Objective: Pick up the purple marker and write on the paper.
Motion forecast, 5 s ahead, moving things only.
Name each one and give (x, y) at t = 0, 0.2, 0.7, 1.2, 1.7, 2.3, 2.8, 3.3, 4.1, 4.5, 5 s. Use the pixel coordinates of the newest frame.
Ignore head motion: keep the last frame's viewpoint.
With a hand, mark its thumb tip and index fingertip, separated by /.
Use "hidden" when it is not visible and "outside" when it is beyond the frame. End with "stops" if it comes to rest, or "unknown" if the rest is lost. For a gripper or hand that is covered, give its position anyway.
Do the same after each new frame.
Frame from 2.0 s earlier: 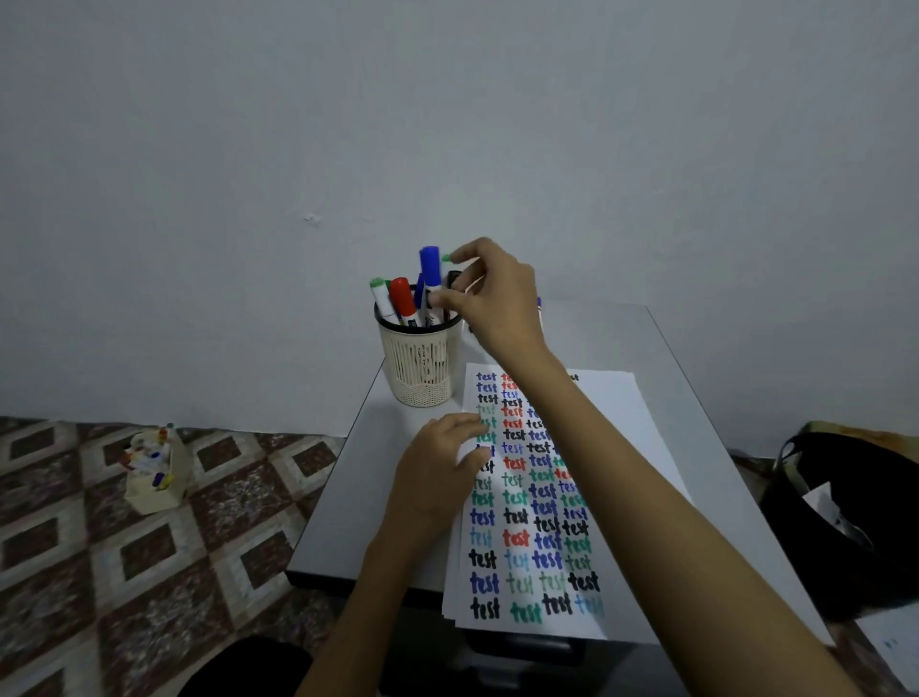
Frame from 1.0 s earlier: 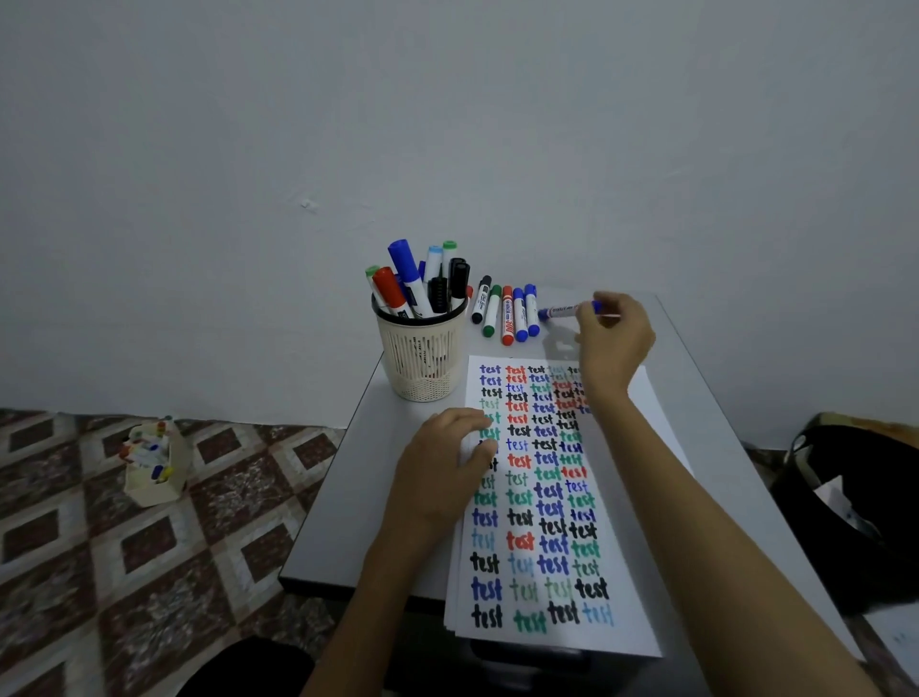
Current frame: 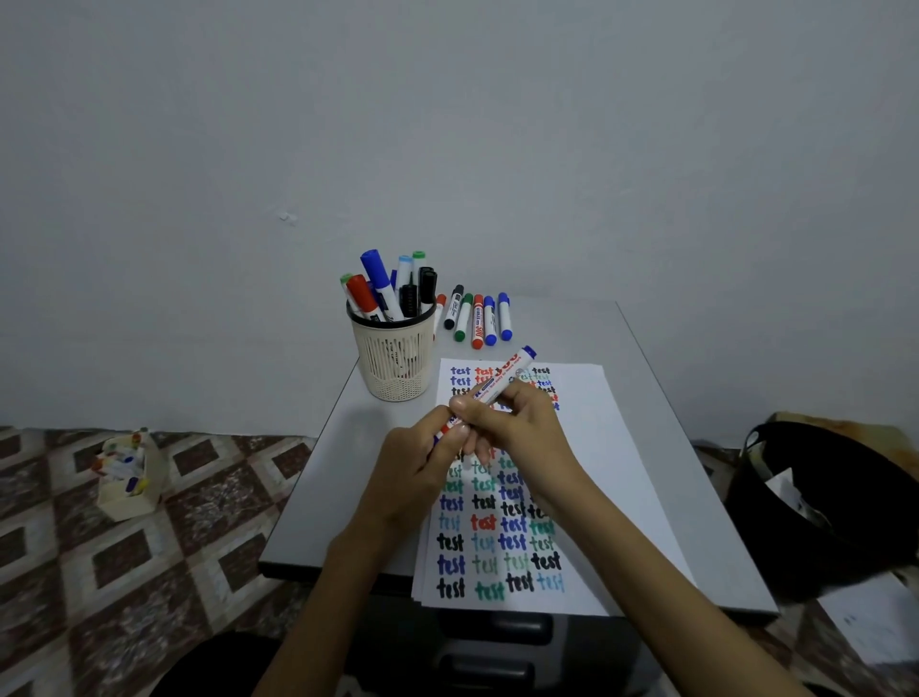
purple-blue marker with red band: (485, 394) (487, 398) (485, 398) (584, 343) (596, 368) (593, 367) (593, 366) (601, 366) (604, 366) (618, 363) (559, 391)
left hand: (464, 421)/(473, 422) (468, 421)/(473, 432) (465, 421)/(471, 439) (457, 433)/(475, 416) (452, 448)/(481, 418) (456, 446)/(482, 434) (458, 446)/(482, 436) (458, 447)/(483, 436) (455, 448)/(481, 435) (464, 436)/(477, 421) (460, 431)/(467, 410)
right hand: (457, 397)/(463, 410) (459, 399)/(463, 415) (457, 402)/(461, 421) (541, 332)/(549, 337) (552, 381)/(573, 380) (550, 383)/(568, 381) (551, 384)/(570, 383) (557, 381)/(575, 380) (566, 378)/(583, 380) (565, 366)/(590, 372) (541, 390)/(550, 386)

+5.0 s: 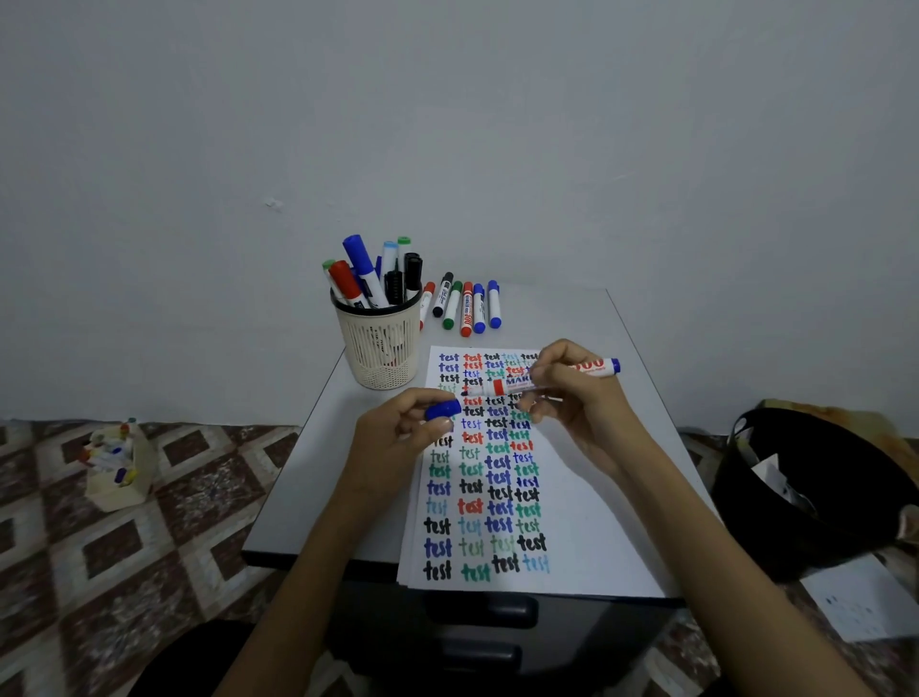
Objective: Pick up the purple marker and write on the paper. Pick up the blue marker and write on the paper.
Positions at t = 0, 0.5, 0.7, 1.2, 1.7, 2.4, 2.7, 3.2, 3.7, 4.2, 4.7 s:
purple-blue marker with red band: (546, 378) (512, 397) (497, 406) (494, 419) (490, 396) (410, 249) (397, 268) (410, 282) stops
blue marker with black label: (494, 305) (494, 305) (494, 305) (494, 305) (494, 305) (494, 305) (494, 305) (489, 298) (513, 306) (489, 361) (484, 390)
left hand: (446, 418)/(453, 397) (443, 419)/(448, 399) (443, 417)/(450, 401) (435, 421)/(446, 403) (443, 414)/(436, 376) (441, 426)/(447, 406) (442, 424)/(449, 404) (443, 419)/(448, 399) (441, 419)/(447, 400) (461, 414)/(445, 373) (456, 417)/(467, 407)
right hand: (527, 377)/(535, 373) (500, 399)/(511, 389) (505, 404)/(519, 396) (491, 414)/(487, 424) (477, 393)/(477, 383) (399, 259)/(418, 232) (395, 277)/(396, 226) (489, 320)/(491, 288) (520, 303)/(527, 295) (511, 314)/(507, 328) (450, 382)/(475, 388)

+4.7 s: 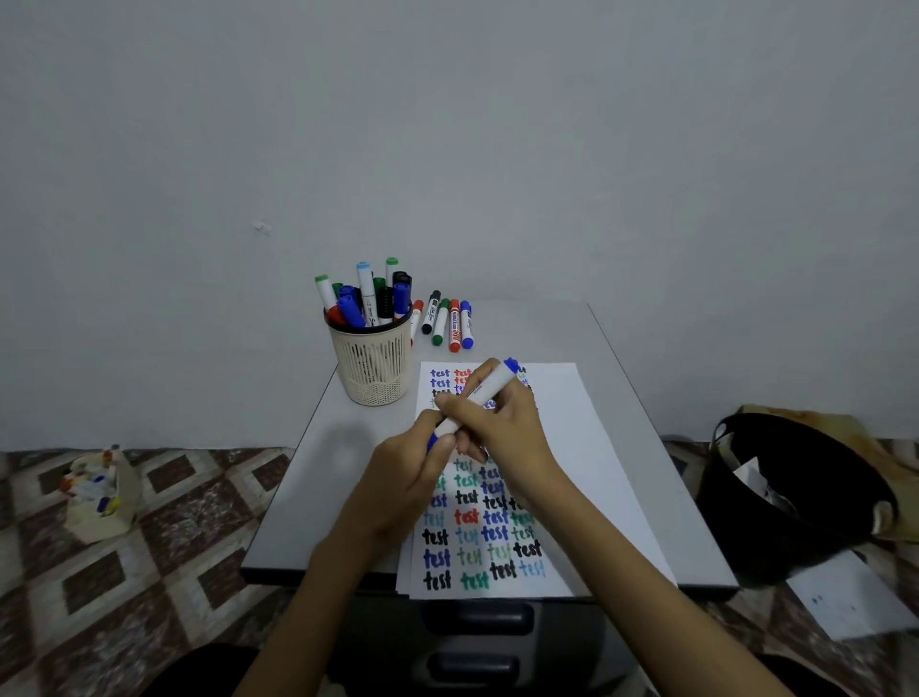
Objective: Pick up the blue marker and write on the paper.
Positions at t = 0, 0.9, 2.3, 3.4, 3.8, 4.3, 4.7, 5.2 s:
blue marker with black label: (475, 401) (573, 367) (558, 377) (567, 375) (570, 375) (586, 373) (550, 370) (520, 395)
left hand: (450, 428)/(459, 419) (461, 454)/(465, 439) (462, 451)/(466, 443) (462, 450)/(466, 443) (462, 450)/(466, 442) (458, 455)/(459, 435) (445, 435)/(446, 418) (445, 430)/(449, 407)
right hand: (443, 395)/(467, 400) (523, 369)/(546, 367) (521, 397)/(542, 391) (530, 391)/(550, 389) (535, 385)/(553, 385) (546, 381)/(567, 380) (535, 371)/(528, 363) (512, 397)/(516, 391)

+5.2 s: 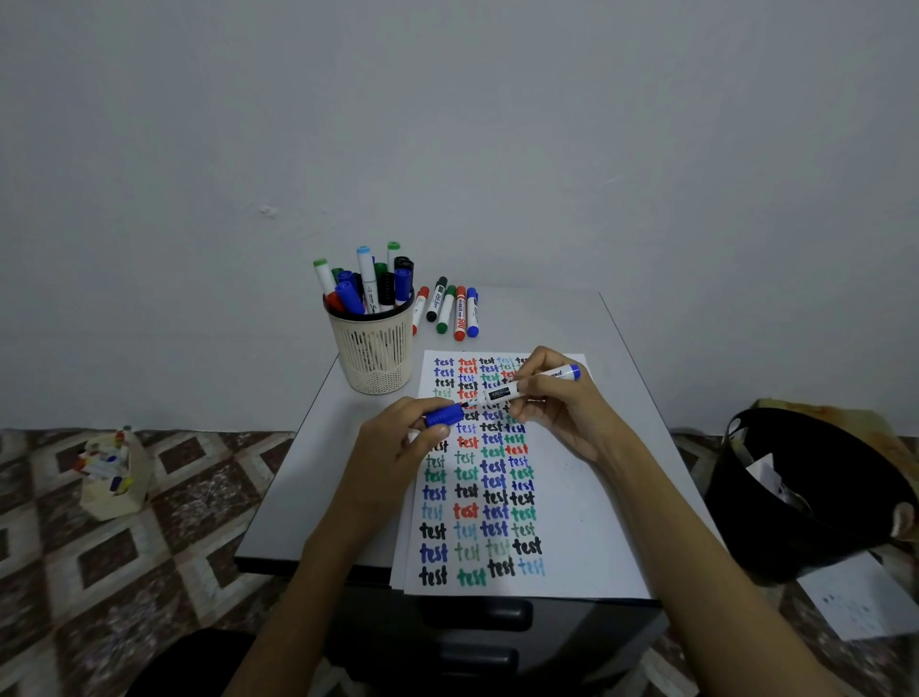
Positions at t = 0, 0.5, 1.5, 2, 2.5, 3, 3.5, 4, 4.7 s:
blue marker with black label: (524, 387) (475, 413) (458, 399) (401, 209) (375, 283) (369, 299) stops
blue whiteboard marker: (472, 312) (472, 312) (472, 312) (472, 312) (472, 312) (472, 312) (474, 316) (520, 321) (470, 396)
left hand: (444, 421)/(450, 398) (424, 419)/(429, 399) (416, 410)/(416, 382) (430, 426)/(428, 397) (436, 424)/(434, 399) (436, 423)/(433, 392) (436, 420)/(433, 387) (437, 420)/(432, 389) (447, 420)/(458, 408)
right hand: (515, 389)/(520, 383) (477, 419)/(472, 403) (450, 406)/(446, 379) (395, 219)/(427, 134) (379, 278)/(379, 257) (459, 285)/(457, 256) (470, 332)/(483, 328) (558, 301)/(555, 302) (442, 401)/(448, 408)

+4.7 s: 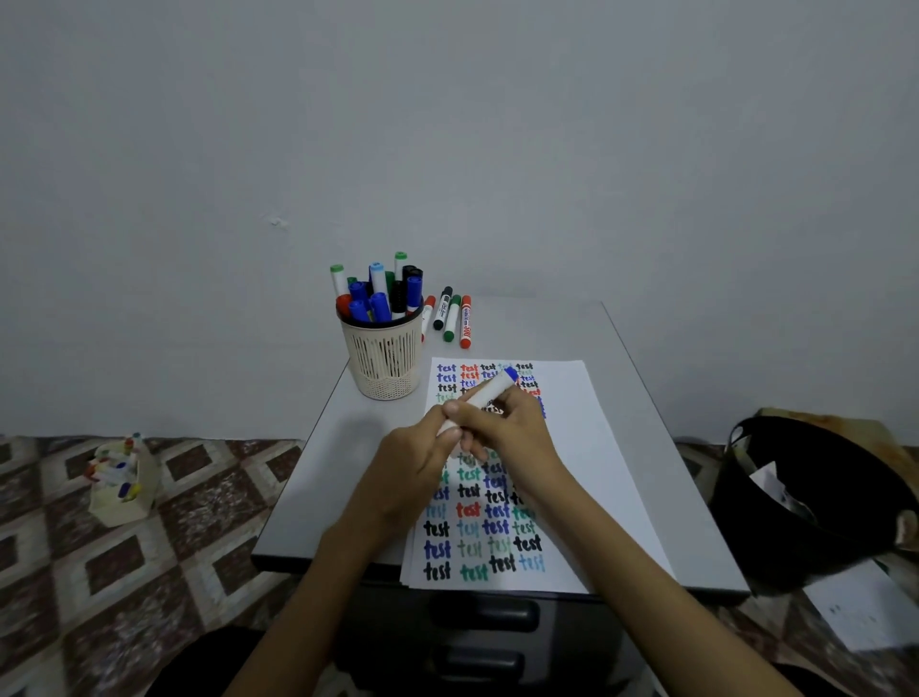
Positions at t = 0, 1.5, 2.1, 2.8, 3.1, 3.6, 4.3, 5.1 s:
blue whiteboard marker: (478, 400) (572, 378) (570, 376) (576, 376) (596, 377) (588, 375) (590, 373) (487, 415)
left hand: (456, 423)/(466, 412) (466, 447)/(469, 426) (466, 447)/(469, 426) (468, 447)/(469, 426) (468, 447)/(469, 428) (468, 446)/(469, 426) (442, 429)/(444, 416) (451, 432)/(453, 413)
right hand: (451, 405)/(456, 412) (533, 396)/(549, 392) (534, 395)/(552, 393) (538, 393)/(559, 390) (558, 387)/(578, 386) (550, 394)/(568, 391) (552, 364)/(562, 363) (492, 421)/(487, 406)

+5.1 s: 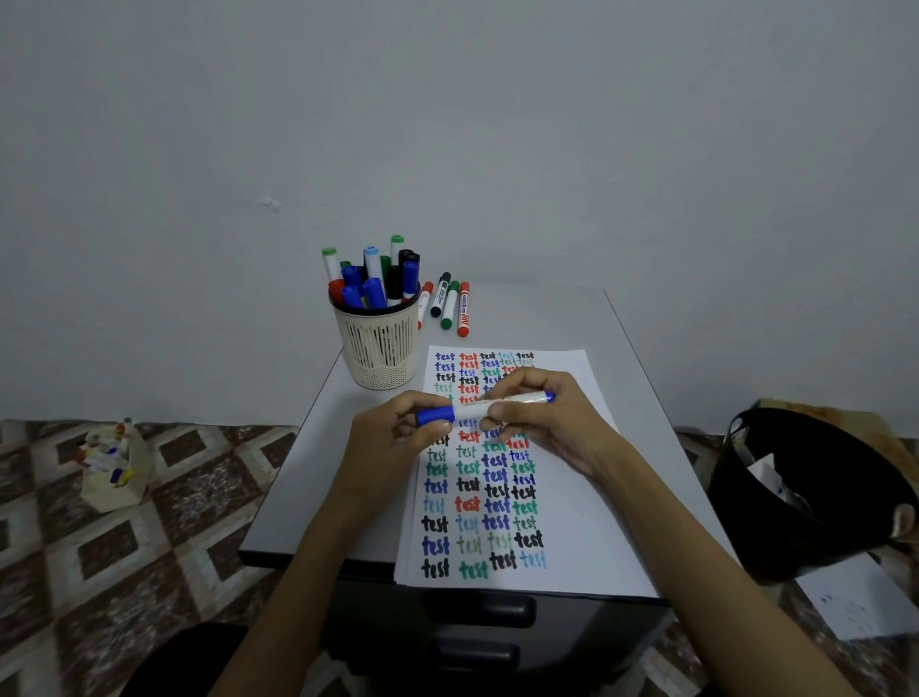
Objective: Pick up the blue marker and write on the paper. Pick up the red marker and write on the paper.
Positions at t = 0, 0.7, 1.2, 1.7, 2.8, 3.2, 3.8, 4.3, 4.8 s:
blue whiteboard marker: (485, 408) (475, 414) (484, 355) (392, 240) (395, 288) stops
red marker: (464, 309) (464, 309) (464, 309) hidden (466, 312) (514, 327) (488, 399) (487, 400) (591, 364)
left hand: (448, 424)/(450, 405) (439, 422)/(443, 395) (446, 424)/(429, 384) (449, 425)/(435, 386) (447, 418)/(433, 380) (453, 409)/(431, 373) (459, 422)/(472, 409) (455, 420)/(467, 393) (466, 440)/(471, 387)
right hand: (490, 414)/(485, 398) (475, 413)/(471, 413) (478, 362)/(473, 343) (381, 247)/(398, 171) (473, 325)/(480, 319) (555, 290)/(544, 302) (469, 386)/(471, 391) (465, 388)/(467, 395) (558, 348)/(562, 347)

